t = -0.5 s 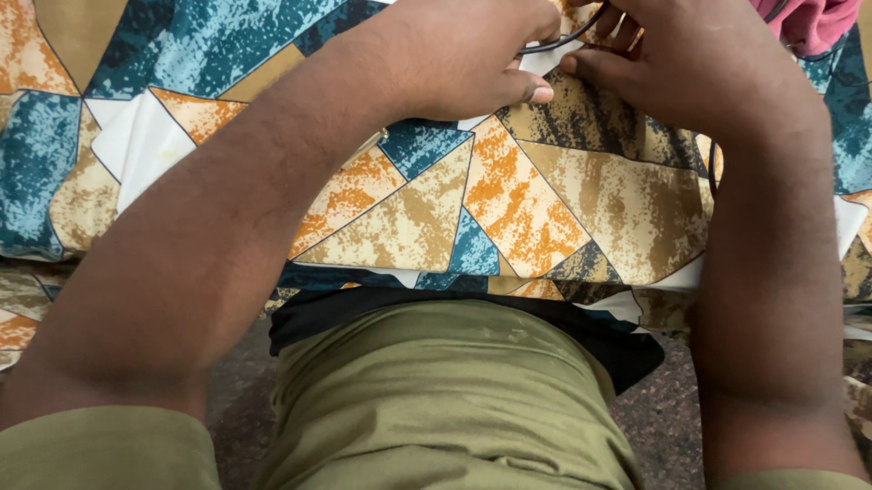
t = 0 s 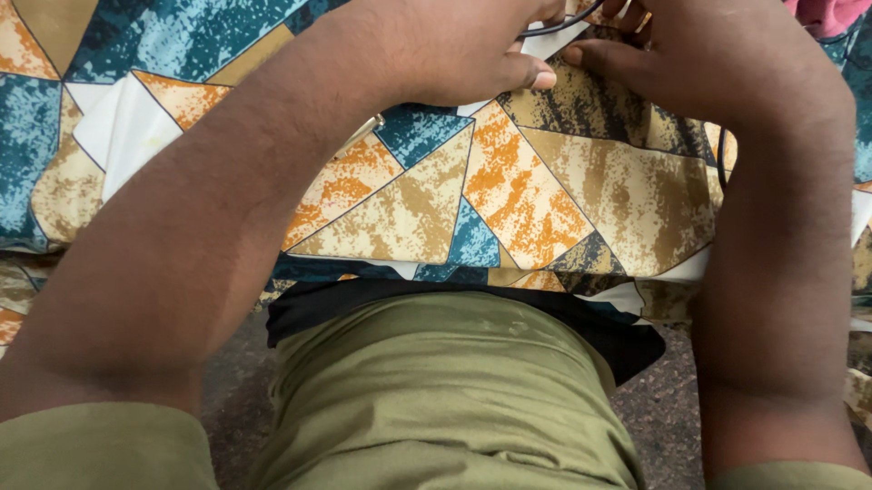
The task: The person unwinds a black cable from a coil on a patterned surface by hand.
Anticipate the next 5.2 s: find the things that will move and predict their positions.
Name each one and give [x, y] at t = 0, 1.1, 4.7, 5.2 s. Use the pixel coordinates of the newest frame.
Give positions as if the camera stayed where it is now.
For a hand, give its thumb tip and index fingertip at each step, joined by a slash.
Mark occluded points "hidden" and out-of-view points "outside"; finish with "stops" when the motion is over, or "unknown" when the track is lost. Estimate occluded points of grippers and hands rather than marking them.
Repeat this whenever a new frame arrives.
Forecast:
black cable with metal plugs: [570, 22] [572, 23] outside outside
left hand: [549, 82]/[548, 22] [545, 82]/[543, 25] outside unknown

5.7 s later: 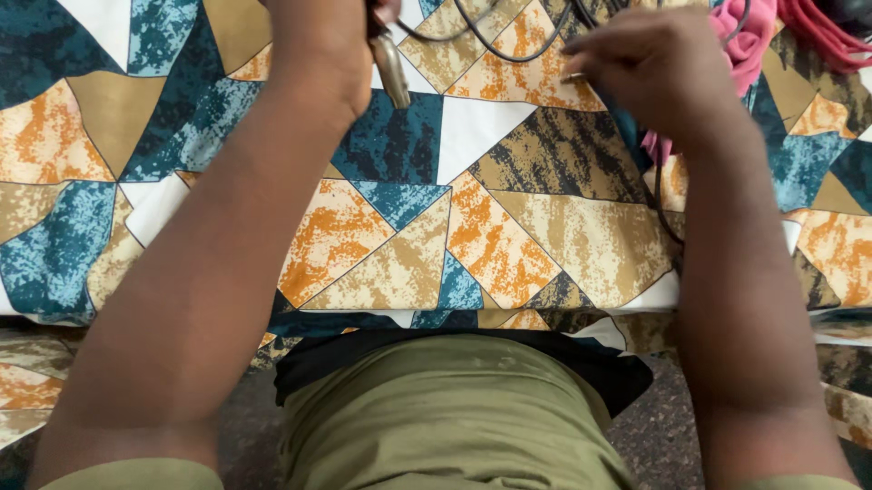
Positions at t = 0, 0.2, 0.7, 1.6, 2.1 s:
black cable with metal plugs: [535, 53] [532, 53] [575, 28] [554, 15] [571, 18]
right hand: [579, 63]/[575, 56] [535, 117]/[532, 98] [511, 127]/[509, 100] [575, 38]/[575, 33] [614, 3]/outside

